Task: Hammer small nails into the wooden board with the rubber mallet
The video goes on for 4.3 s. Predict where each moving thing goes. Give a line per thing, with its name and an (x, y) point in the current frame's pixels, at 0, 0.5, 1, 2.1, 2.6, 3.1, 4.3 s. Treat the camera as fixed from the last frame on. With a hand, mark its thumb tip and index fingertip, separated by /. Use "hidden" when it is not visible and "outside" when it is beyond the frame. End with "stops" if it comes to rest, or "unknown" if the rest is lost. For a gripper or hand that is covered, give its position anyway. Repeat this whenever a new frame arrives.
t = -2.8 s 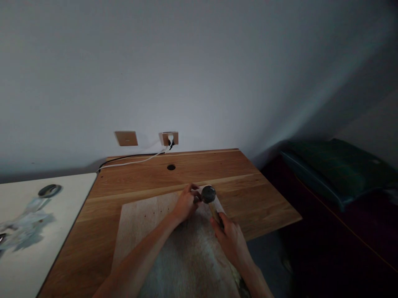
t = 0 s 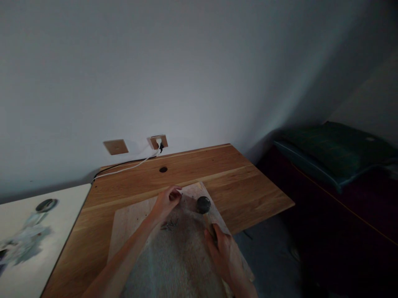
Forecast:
rubber mallet with black head and wooden handle: (206, 214) (206, 214) (206, 214) (202, 210) (192, 203) stops
left hand: (179, 197)/(182, 192) (180, 200)/(183, 199) stops
right hand: (207, 231)/(208, 232) (207, 231)/(208, 229) (207, 231)/(209, 227) (204, 224)/(205, 231) (194, 216)/(195, 222) stops

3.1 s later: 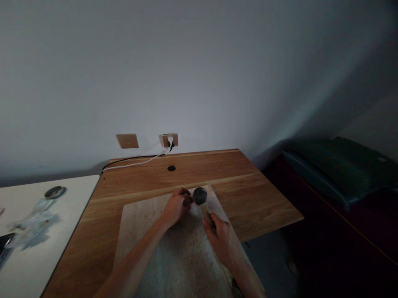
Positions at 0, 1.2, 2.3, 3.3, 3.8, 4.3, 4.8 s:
rubber mallet with black head and wooden handle: (202, 205) (201, 207) hidden (207, 219) (207, 219) (206, 219) (193, 207)
left hand: (188, 204)/(193, 202) (188, 205)/(192, 203) (184, 218)/(187, 217) (177, 207)/(183, 206) (179, 206)/(186, 206) (180, 207)/(184, 200) (179, 208)/(184, 205)

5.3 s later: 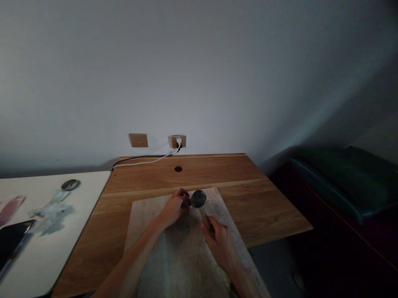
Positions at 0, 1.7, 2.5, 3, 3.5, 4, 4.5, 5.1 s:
rubber mallet with black head and wooden handle: (201, 208) (207, 221) (207, 221) (206, 221) (207, 221) (207, 221) (201, 216) (194, 210)
left hand: (187, 207)/(191, 206) (176, 211)/(179, 212) (178, 205)/(182, 205) (178, 206)/(183, 203) (179, 208)/(184, 207) (179, 208)/(182, 205) (178, 208)/(182, 206) (177, 209)/(184, 208)
right hand: (203, 223)/(203, 230) (209, 238)/(207, 236) (209, 238)/(206, 238) (209, 238)/(205, 236) (210, 238)/(206, 237) (210, 238)/(207, 238) (203, 233)/(203, 240) (196, 227)/(195, 233)

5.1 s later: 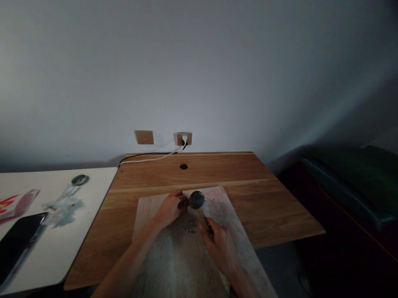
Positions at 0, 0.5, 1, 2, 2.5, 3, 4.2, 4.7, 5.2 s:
rubber mallet with black head and wooden handle: (200, 209) (200, 211) (198, 211) (210, 218) (209, 219) (210, 219) (211, 219) (211, 219) (202, 215)
small metal nail: hidden hidden hidden hidden hidden (184, 212) (182, 204) stops
left hand: (183, 207)/(189, 205) (182, 207)/(188, 207) (182, 207)/(188, 208) (183, 208)/(188, 203) (186, 223)/(188, 226) (182, 215)/(185, 217) (178, 206)/(182, 207) (179, 207)/(180, 203) (177, 207)/(180, 206)
right hand: (202, 226)/(201, 231) (202, 228)/(200, 231) (202, 228)/(200, 231) (212, 236)/(210, 237) (213, 236)/(210, 241) (213, 235)/(210, 241) (211, 236)/(212, 242) (212, 235)/(212, 238) unknown

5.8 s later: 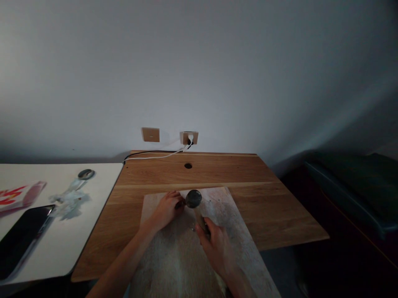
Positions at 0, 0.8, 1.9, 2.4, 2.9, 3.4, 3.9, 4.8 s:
rubber mallet with black head and wooden handle: (197, 208) (217, 220) stops
left hand: (180, 206)/(185, 206) (187, 207)/(189, 208) (177, 205)/(179, 205) stops
right hand: (198, 225)/(197, 231) (217, 236)/(216, 242) (221, 238)/(217, 241) (221, 238)/(217, 237) (221, 238)/(217, 238) (220, 238)/(217, 237) (221, 238)/(217, 240) (219, 238)/(216, 244)

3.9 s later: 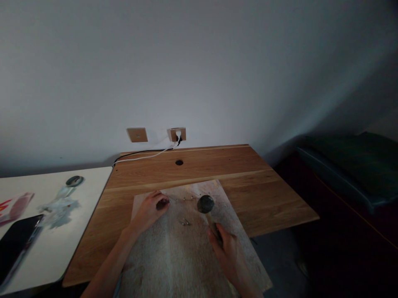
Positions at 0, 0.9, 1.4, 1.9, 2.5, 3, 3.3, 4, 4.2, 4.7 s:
rubber mallet with black head and wooden handle: (208, 214) (207, 215) (181, 205) (177, 206) (180, 207) (179, 207) (179, 206) (204, 214) stops
left hand: (166, 204)/(168, 204) (167, 204)/(168, 205) (165, 205)/(169, 203) (164, 205)/(170, 205) (165, 206)/(169, 204) (164, 205)/(170, 204) (164, 205)/(170, 204) (171, 217)/(175, 218) (177, 226)/(181, 228) (157, 203)/(158, 203)
right hand: (210, 230)/(208, 232) (207, 230)/(206, 236) (184, 222)/(185, 227) (182, 223)/(182, 226) (184, 223)/(183, 224) (184, 222)/(183, 225) (183, 223)/(182, 226) (204, 229)/(205, 233) (205, 229)/(204, 233) (206, 230)/(205, 229)

